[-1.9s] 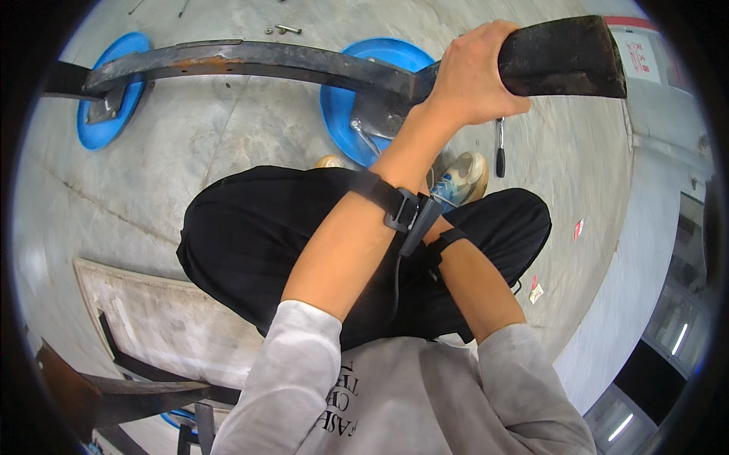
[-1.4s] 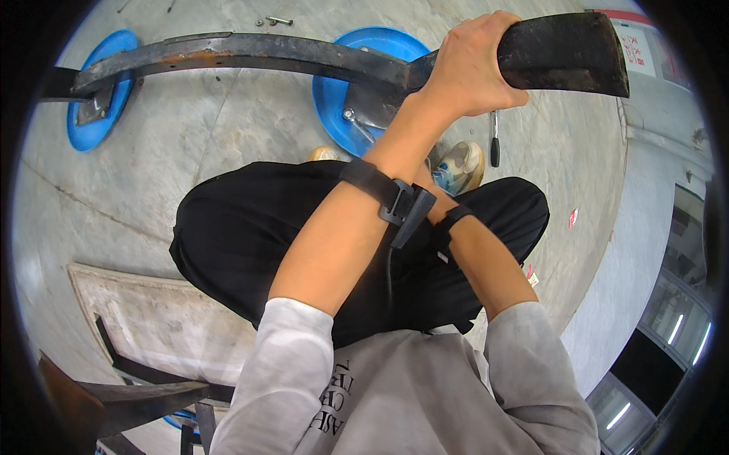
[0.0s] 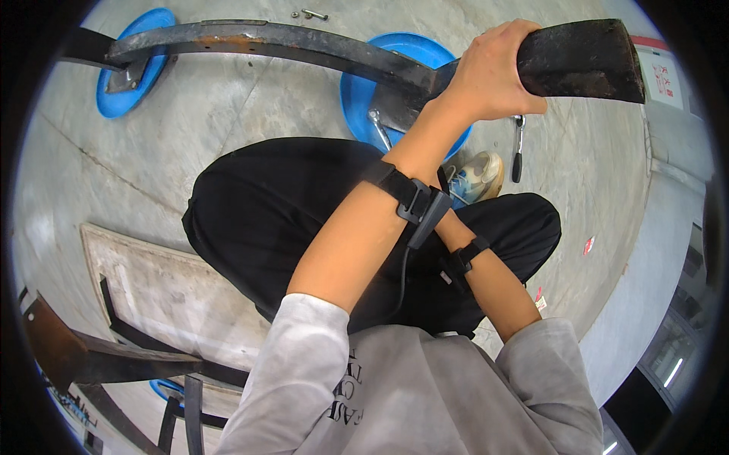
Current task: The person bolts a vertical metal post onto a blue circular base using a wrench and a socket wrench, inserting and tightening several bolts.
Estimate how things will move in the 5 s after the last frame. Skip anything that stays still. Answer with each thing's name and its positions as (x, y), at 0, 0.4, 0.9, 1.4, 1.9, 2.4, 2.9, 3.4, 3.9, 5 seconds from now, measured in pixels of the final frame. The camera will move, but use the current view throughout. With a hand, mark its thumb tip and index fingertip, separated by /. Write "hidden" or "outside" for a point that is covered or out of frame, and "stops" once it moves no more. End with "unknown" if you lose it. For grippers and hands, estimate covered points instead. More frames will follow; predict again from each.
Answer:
silver ring wrench: (385, 138) (386, 136) (387, 134) (387, 133) (403, 122) (397, 134) (391, 138) (390, 137) (386, 134) (383, 136)
left hand: (542, 99)/(541, 39) (541, 98)/(542, 39) (546, 94)/(543, 24) (544, 94)/(543, 26) (544, 103)/(544, 45) (542, 98)/(544, 40) (545, 100)/(543, 38) (545, 101)/(543, 39) (545, 94)/(546, 28) (540, 100)/(539, 36)
right hand: (397, 168)/(398, 168) (402, 157)/(402, 164) (406, 151)/(404, 166) (406, 149)/(405, 151) (425, 128)/(424, 113) (416, 161)/(415, 156) (399, 164)/(401, 161) (396, 164)/(395, 164) (404, 154)/(404, 161) (391, 156)/(386, 167)

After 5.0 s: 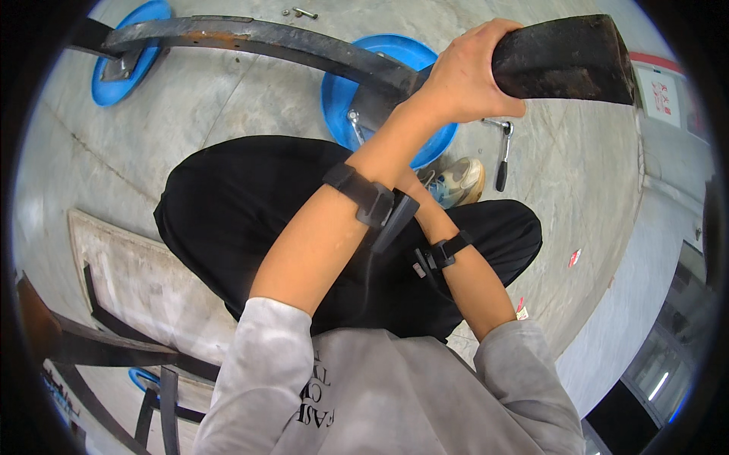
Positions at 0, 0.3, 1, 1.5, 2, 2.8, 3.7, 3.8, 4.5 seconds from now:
silver ring wrench: (361, 136) (361, 134) (387, 118) (369, 138) (369, 136) (387, 127) (369, 138) stops
right hand: (368, 157)/(363, 169) (364, 152)/(361, 166) (413, 126)/(419, 116) (391, 160)/(391, 158) (391, 158)/(389, 159) (406, 148)/(411, 152) (387, 159)/(384, 169) (386, 159)/(385, 170) (379, 164)/(378, 173)

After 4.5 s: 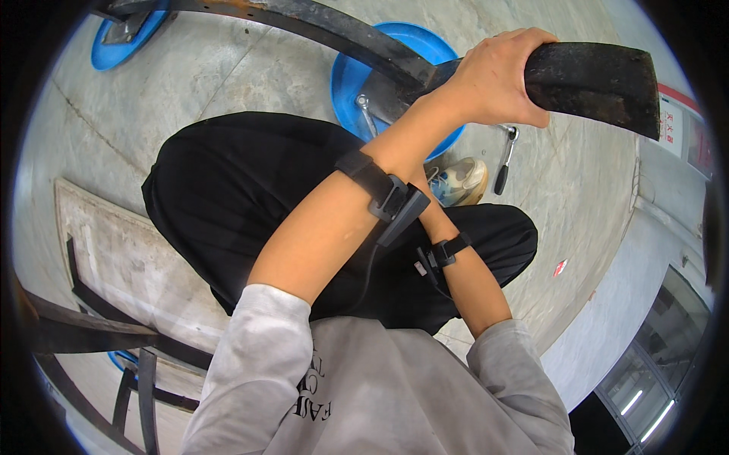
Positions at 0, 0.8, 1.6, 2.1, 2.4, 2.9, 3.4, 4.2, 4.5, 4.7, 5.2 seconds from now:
silver ring wrench: (372, 127) (392, 115) (374, 128) (387, 102) (438, 136) (504, 71) (500, 68) hidden hidden hidden hidden
left hand: (545, 116)/(555, 54) (545, 115)/(556, 56) (545, 115)/(555, 56) (533, 114)/(543, 47) (366, 62)/(366, 60) (346, 98)/(330, 92) (344, 99)/(324, 90) stops
right hand: (381, 154)/(380, 163) (416, 132)/(418, 134) (388, 154)/(387, 155) (420, 119)/(428, 116) (461, 155)/(466, 161) (506, 99)/(495, 105) (504, 90)/(494, 95) (524, 105)/(513, 106) stops

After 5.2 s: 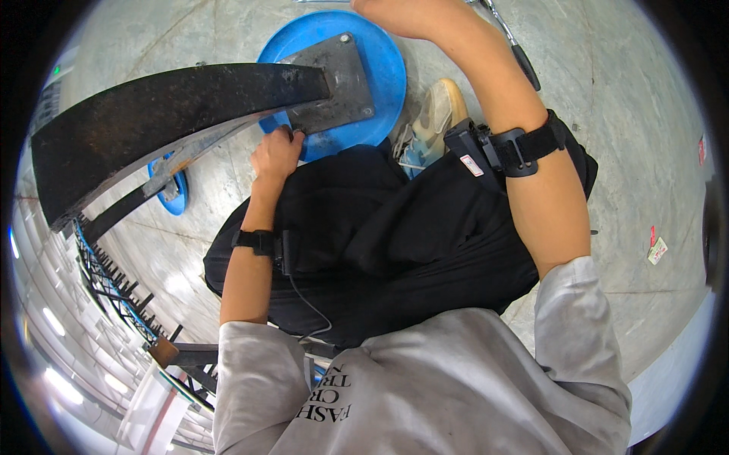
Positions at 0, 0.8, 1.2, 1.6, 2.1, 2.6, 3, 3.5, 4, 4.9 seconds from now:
short silver bolt: (296, 131) (296, 129) (297, 129) (299, 129) (302, 129) (299, 129) (299, 130) (299, 134) (376, 95) outside
left hand: (301, 130)/(287, 138) (301, 131)/(288, 135) (300, 130)/(287, 137) (297, 130)/(288, 136) (300, 135)/(294, 138) (301, 133)/(293, 130) (301, 134)/(296, 123) (305, 137)/(298, 127) (361, 95)/(379, 93) outside

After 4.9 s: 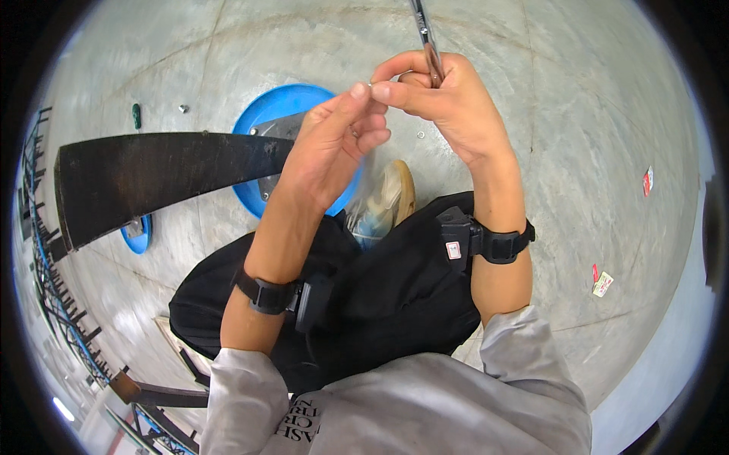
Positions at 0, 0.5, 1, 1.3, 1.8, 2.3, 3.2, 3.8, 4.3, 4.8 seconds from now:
silver ring wrench: (427, 40) (366, 63) (367, 70) (361, 109) (401, 56) (463, 112) (517, 179) (517, 135) (515, 133) (501, 145)
short silver bolt: (370, 89) (364, 134) (368, 129) (391, 149) hidden hidden hidden (391, 130) stops
small metal washer: (421, 134) (421, 134) (421, 134) (421, 134) (421, 134) (421, 134) (460, 146) (490, 158) (489, 168) hidden
left hand: (351, 86)/(375, 96) (353, 132)/(364, 150) (372, 142)/(373, 128) (394, 162)/(393, 150) (408, 159)/(403, 156) (389, 133)/(393, 124) (410, 135)/(411, 125) (490, 164)/(488, 157) (482, 169)/(489, 163) (428, 146)/(431, 142)
right hand: (377, 94)/(379, 86) (364, 140)/(364, 136) (372, 130)/(374, 129) (394, 146)/(398, 145) (416, 88)/(415, 99) (450, 56)/(453, 75) (504, 197)/(508, 195) (501, 172)/(494, 167) (497, 171)/(497, 169) (514, 173)/(504, 174)

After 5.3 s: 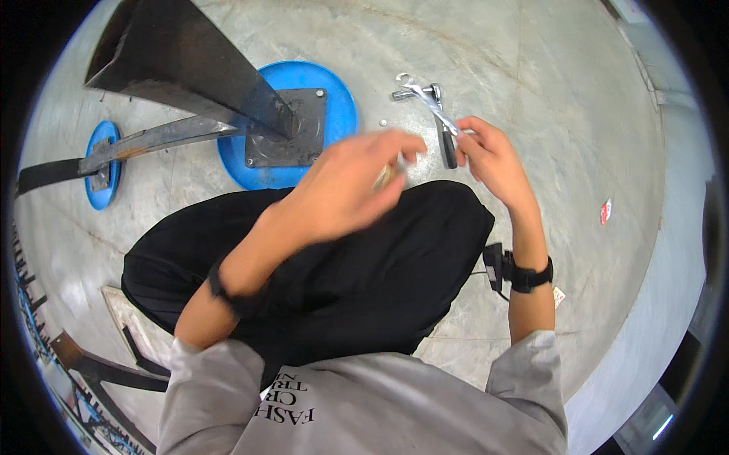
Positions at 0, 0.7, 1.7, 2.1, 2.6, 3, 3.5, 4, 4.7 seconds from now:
silver ring wrench: (434, 107) (370, 103) (346, 108) (345, 58) (356, 98) (347, 105) (354, 107) (346, 116) (346, 89)
left hand: (404, 187)/(415, 166) (191, 348)/(154, 301) (248, 65)/(230, 64) (242, 70)/(207, 62) (250, 74)/(210, 57) (240, 72)/(195, 56) (238, 70)/(204, 58) (265, 57)/(248, 50) (204, 101)/(173, 38)
right hand: (461, 137)/(455, 138) (390, 107)/(394, 109) (365, 118)/(366, 120) (362, 61)/(369, 57) (376, 104)/(384, 117) (364, 108)/(368, 119) (371, 112)/(373, 123) (351, 126)/(352, 137) (372, 82)/(378, 84)

